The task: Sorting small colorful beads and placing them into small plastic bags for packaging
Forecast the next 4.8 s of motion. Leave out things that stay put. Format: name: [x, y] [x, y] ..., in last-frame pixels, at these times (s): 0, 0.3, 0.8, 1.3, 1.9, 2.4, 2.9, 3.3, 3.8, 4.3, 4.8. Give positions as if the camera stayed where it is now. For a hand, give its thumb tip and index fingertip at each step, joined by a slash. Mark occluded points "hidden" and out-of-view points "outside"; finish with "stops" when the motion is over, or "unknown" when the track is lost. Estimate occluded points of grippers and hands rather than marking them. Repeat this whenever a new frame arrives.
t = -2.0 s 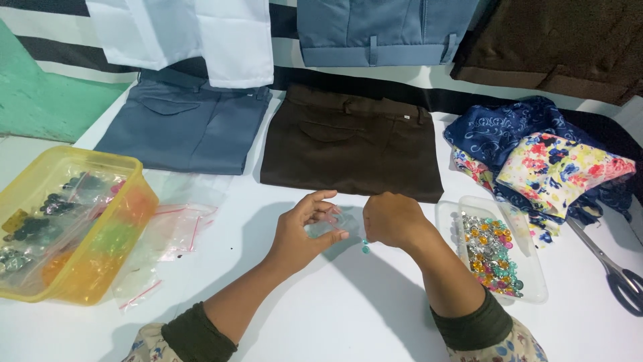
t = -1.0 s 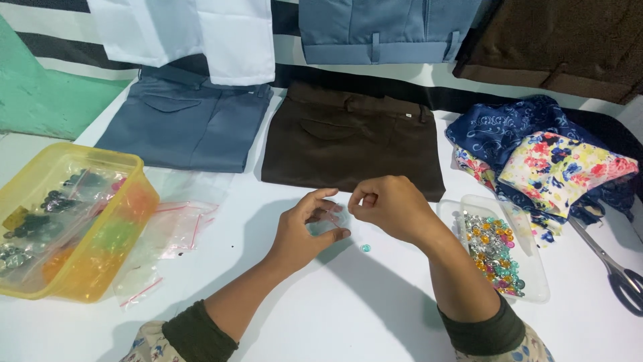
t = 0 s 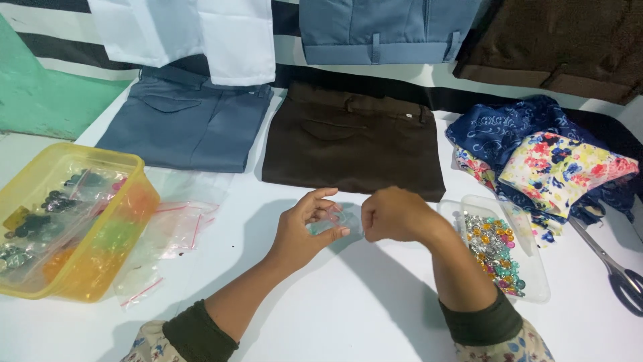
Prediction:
small zip bag of teal beads: [336, 223] [333, 224] [328, 227] [326, 214] [287, 231] [93, 248] outside [69, 226] [71, 236] [62, 233] hidden
left hand: [347, 233]/[336, 193] [350, 235]/[337, 193] [343, 226]/[327, 182] [341, 214]/[335, 201] [291, 248]/[285, 229] [96, 250]/[90, 236] outside [22, 236]/[37, 224] [41, 244]/[37, 232] [20, 241]/[17, 227] [104, 201]/[107, 184]
right hand: [375, 234]/[370, 235] [350, 217]/[349, 213] [341, 214]/[339, 211] [339, 203]/[334, 169] [308, 218]/[303, 185] [91, 223]/[77, 195] [5, 204]/[17, 146] [89, 208]/[80, 211] [106, 237]/[102, 232] [69, 218]/[70, 230] [274, 211]/[273, 201]

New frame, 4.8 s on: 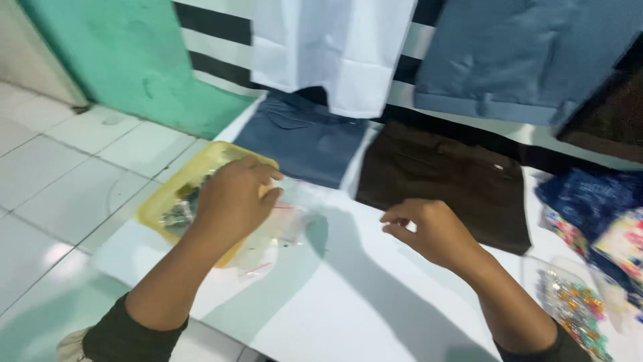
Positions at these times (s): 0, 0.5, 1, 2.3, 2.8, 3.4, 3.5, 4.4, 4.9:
left hand: [273, 193]/[276, 181] [499, 272]/[502, 264] [568, 320]/[574, 317] [562, 303]/[567, 301] [556, 305]/[557, 304] [583, 301]/[584, 295] [548, 293]/[552, 287] [430, 261]/[432, 253] [443, 254]/[452, 249]
right hand: [389, 228]/[387, 220] [591, 299]/[582, 285] [616, 327]/[602, 311] [594, 318]/[589, 309] [592, 316]/[588, 311] [599, 313]/[597, 307] [603, 309]/[602, 303] [449, 259]/[450, 258] [468, 267]/[467, 262]

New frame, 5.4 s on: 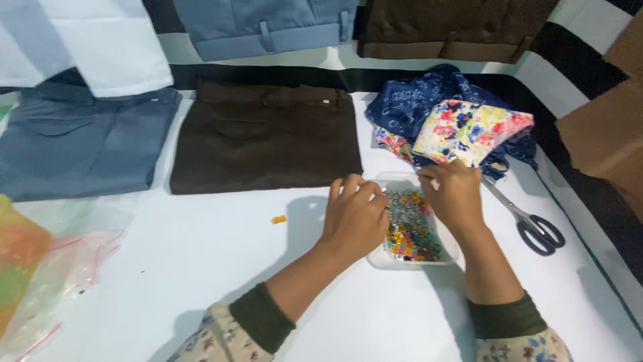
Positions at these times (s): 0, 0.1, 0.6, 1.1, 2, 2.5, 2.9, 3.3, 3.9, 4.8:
left hand: [383, 214]/[383, 207] [390, 214]/[391, 208] [386, 215]/[390, 210] [387, 210]/[387, 207] [394, 203]/[392, 202] [295, 216]/[295, 213] [269, 233]/[271, 229] [266, 228]/[268, 219] [396, 235]/[400, 234] [397, 232]/[393, 229]
right hand: [423, 181]/[421, 176] [419, 184]/[418, 183] [411, 197]/[411, 195] [411, 200]/[411, 196] [404, 193]/[407, 190] [332, 232]/[329, 227] [287, 231]/[287, 224] [292, 232]/[290, 222] [407, 225]/[402, 218] [417, 216]/[406, 216]

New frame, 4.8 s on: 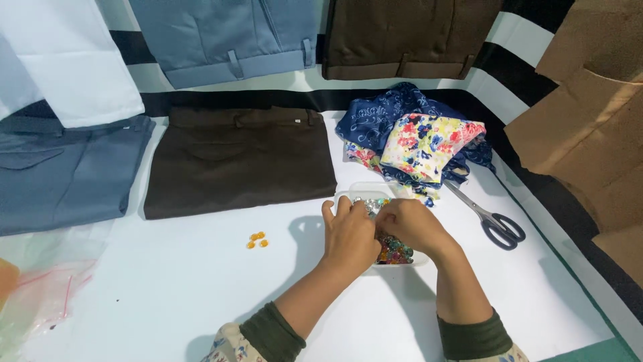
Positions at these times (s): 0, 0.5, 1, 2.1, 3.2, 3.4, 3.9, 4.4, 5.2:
orange bead: hidden [367, 220] [249, 242] hidden [253, 252] stops
left hand: [369, 240]/[365, 237] [367, 224]/[369, 219] [246, 248]/[245, 243] [250, 252]/[246, 233] [363, 246]/[361, 245] [365, 248]/[366, 248] [367, 242]/[367, 247] [334, 247]/[333, 249] [248, 268]/[250, 267]
right hand: [386, 222]/[377, 223] [382, 194]/[380, 192] [284, 245]/[283, 245] [297, 245]/[293, 228] [377, 241]/[376, 230] [379, 239]/[380, 229] [383, 231]/[379, 220] [370, 218]/[369, 218] [268, 267]/[265, 257]

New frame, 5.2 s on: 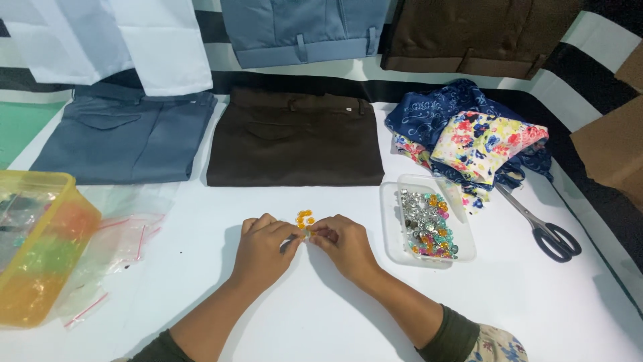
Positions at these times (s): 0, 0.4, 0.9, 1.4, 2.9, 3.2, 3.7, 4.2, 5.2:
small clear zip bag with red seal: [81, 298] [81, 298] [81, 300] [80, 302] [263, 203] [263, 202] [272, 213] [266, 211] [266, 207]
left hand: [297, 239]/[299, 238] [295, 239]/[296, 234] [146, 248]/[149, 234] [74, 322]/[73, 307] [258, 201]/[258, 203] [257, 206]/[255, 208] [287, 226]/[270, 201] [277, 214]/[271, 192] [281, 212]/[268, 192]
right hand: [314, 240]/[312, 231] [316, 237]/[314, 228] [189, 278]/[186, 280] [89, 306]/[74, 293] [266, 202]/[269, 200] [264, 206]/[268, 203] [283, 212]/[279, 207] [287, 196]/[284, 189] [285, 195]/[282, 186]

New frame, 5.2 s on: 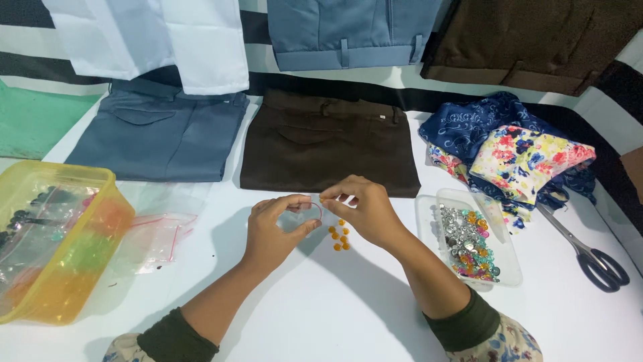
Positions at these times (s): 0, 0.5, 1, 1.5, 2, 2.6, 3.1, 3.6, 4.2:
right hand: [327, 205]/[323, 196] [336, 206]/[332, 199] [344, 224]/[341, 220] [318, 206]/[314, 195] [334, 228]/[328, 222] [324, 202]/[323, 191] [338, 219]/[334, 215] [336, 237]/[333, 236] [322, 209]/[319, 196]

